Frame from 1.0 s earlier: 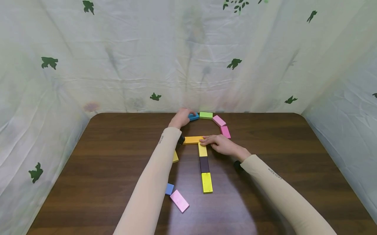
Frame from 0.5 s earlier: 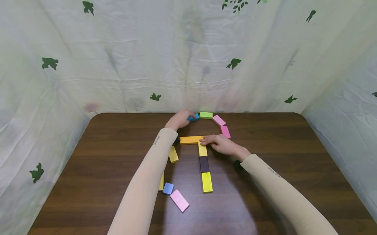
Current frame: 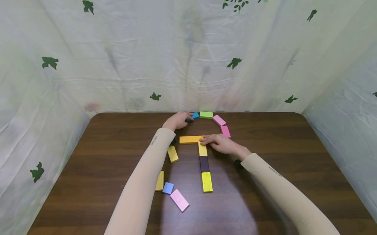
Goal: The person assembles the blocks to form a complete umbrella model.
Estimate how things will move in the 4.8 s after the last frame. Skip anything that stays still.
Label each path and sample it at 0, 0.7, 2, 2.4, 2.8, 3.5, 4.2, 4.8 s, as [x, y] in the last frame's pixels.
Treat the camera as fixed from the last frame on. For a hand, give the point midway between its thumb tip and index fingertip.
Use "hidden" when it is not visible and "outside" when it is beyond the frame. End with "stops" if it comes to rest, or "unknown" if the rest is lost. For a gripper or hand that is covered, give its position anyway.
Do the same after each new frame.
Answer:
left hand: [185, 121] [186, 119] [186, 119] [184, 119] [183, 118] [169, 129] [167, 149] [169, 156]

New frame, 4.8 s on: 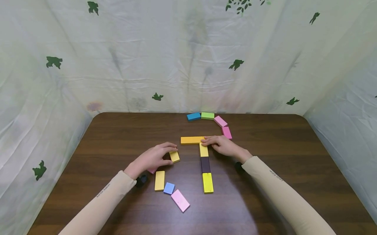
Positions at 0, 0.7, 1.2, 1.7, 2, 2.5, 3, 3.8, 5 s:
pale yellow rectangular block: [174, 155] [174, 155] [173, 150] [172, 144] [173, 141] [175, 136] [177, 132] [181, 126] [183, 124]
left hand: [170, 156] [170, 156] [169, 152] [168, 145] [169, 140] [171, 135] [173, 131] [176, 125] [179, 124]

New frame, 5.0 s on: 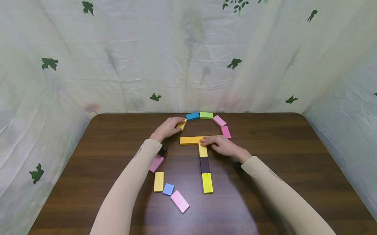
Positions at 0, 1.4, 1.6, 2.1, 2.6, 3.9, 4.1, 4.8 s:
left hand: [178, 124] [178, 124] [176, 124] [168, 126] [164, 136] [152, 165] [152, 165] [153, 162]

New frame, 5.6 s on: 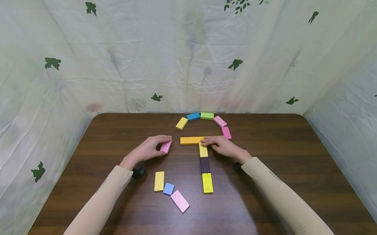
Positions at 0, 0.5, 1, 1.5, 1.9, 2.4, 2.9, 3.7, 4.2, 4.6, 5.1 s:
pink rectangular block: [166, 147] [172, 139] [175, 137] stops
left hand: [163, 145] [170, 138] [174, 136] [174, 135] [174, 135] [174, 135] [176, 135] [172, 135] [172, 136] unknown

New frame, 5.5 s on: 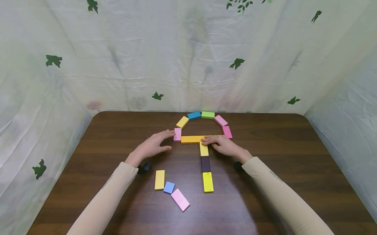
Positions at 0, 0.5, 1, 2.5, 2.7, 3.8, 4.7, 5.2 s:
light pink rectangular block: [181, 200] [181, 200] [181, 200] [193, 201] [196, 202] [200, 207] stops
left hand: [168, 141] [170, 166] [174, 194] [189, 202] [192, 203] [197, 209] stops

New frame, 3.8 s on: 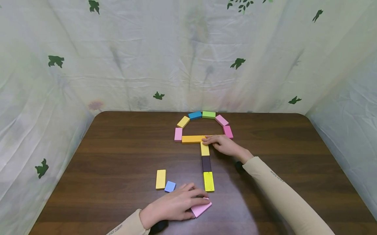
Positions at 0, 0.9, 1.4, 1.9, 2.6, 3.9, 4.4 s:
left hand: [198, 208] [198, 205] [199, 205] [196, 204] [193, 207] [160, 184] [157, 181]

